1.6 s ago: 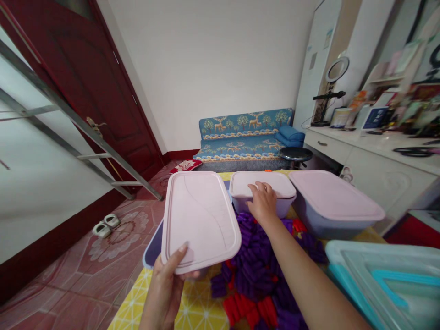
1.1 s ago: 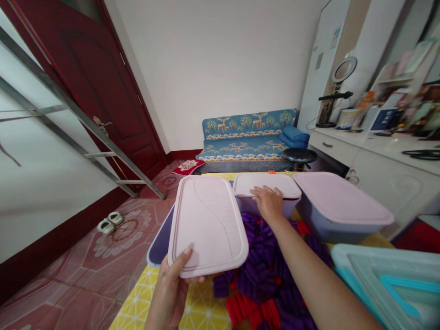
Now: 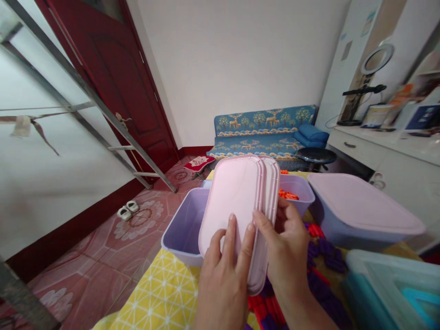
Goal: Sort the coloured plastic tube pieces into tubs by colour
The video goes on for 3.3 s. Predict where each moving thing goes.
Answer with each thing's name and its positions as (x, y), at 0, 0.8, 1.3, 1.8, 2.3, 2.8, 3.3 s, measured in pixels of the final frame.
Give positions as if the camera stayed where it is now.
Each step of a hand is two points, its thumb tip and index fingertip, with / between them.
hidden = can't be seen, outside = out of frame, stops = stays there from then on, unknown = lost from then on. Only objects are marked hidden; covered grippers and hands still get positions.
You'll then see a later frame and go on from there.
pink lid with wave pattern: (232, 209) (77, 315) (117, 315) (147, 316) (157, 290) stops
pale pink lid: (269, 206) (162, 256) (174, 271) (184, 285) hidden hidden hidden
right hand: (258, 211)/(268, 198) (144, 295)/(148, 277) unknown

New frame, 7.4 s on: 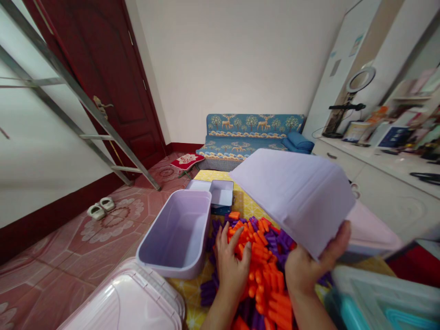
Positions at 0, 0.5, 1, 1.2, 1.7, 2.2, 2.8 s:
lavender plastic tub: (297, 195) (263, 182) (270, 184) (267, 182) (265, 188) (265, 193) (270, 198)
bunch of orange tube pieces: (261, 266) (260, 264) (262, 266) (261, 264) (261, 262) (264, 270) (253, 309)
right hand: (311, 232)/(347, 223) (282, 189)/(292, 188) (280, 174)/(281, 185) (270, 175)/(275, 166) (254, 197)/(256, 194) (257, 201)/(259, 197) (244, 268)/(238, 243)

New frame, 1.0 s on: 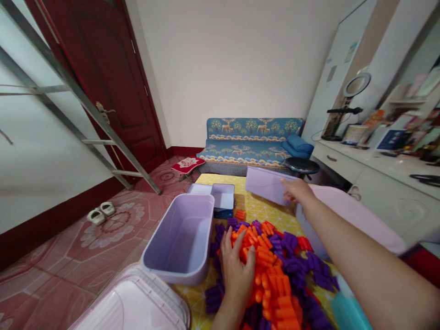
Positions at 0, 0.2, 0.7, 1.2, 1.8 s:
lavender plastic tub: (272, 187) (269, 185) (266, 191) (267, 196) (273, 201)
bunch of orange tube pieces: (267, 270) (266, 268) (265, 267) (269, 274) (259, 315)
right hand: (281, 177)/(282, 188) (272, 178)/(276, 169) (256, 201)/(258, 198) (259, 204)/(261, 200) (250, 273)/(243, 247)

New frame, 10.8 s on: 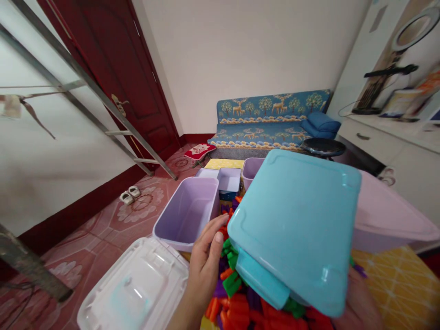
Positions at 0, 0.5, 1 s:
left hand: (222, 234)/(228, 219) (240, 254)/(246, 236) (255, 263)/(260, 245)

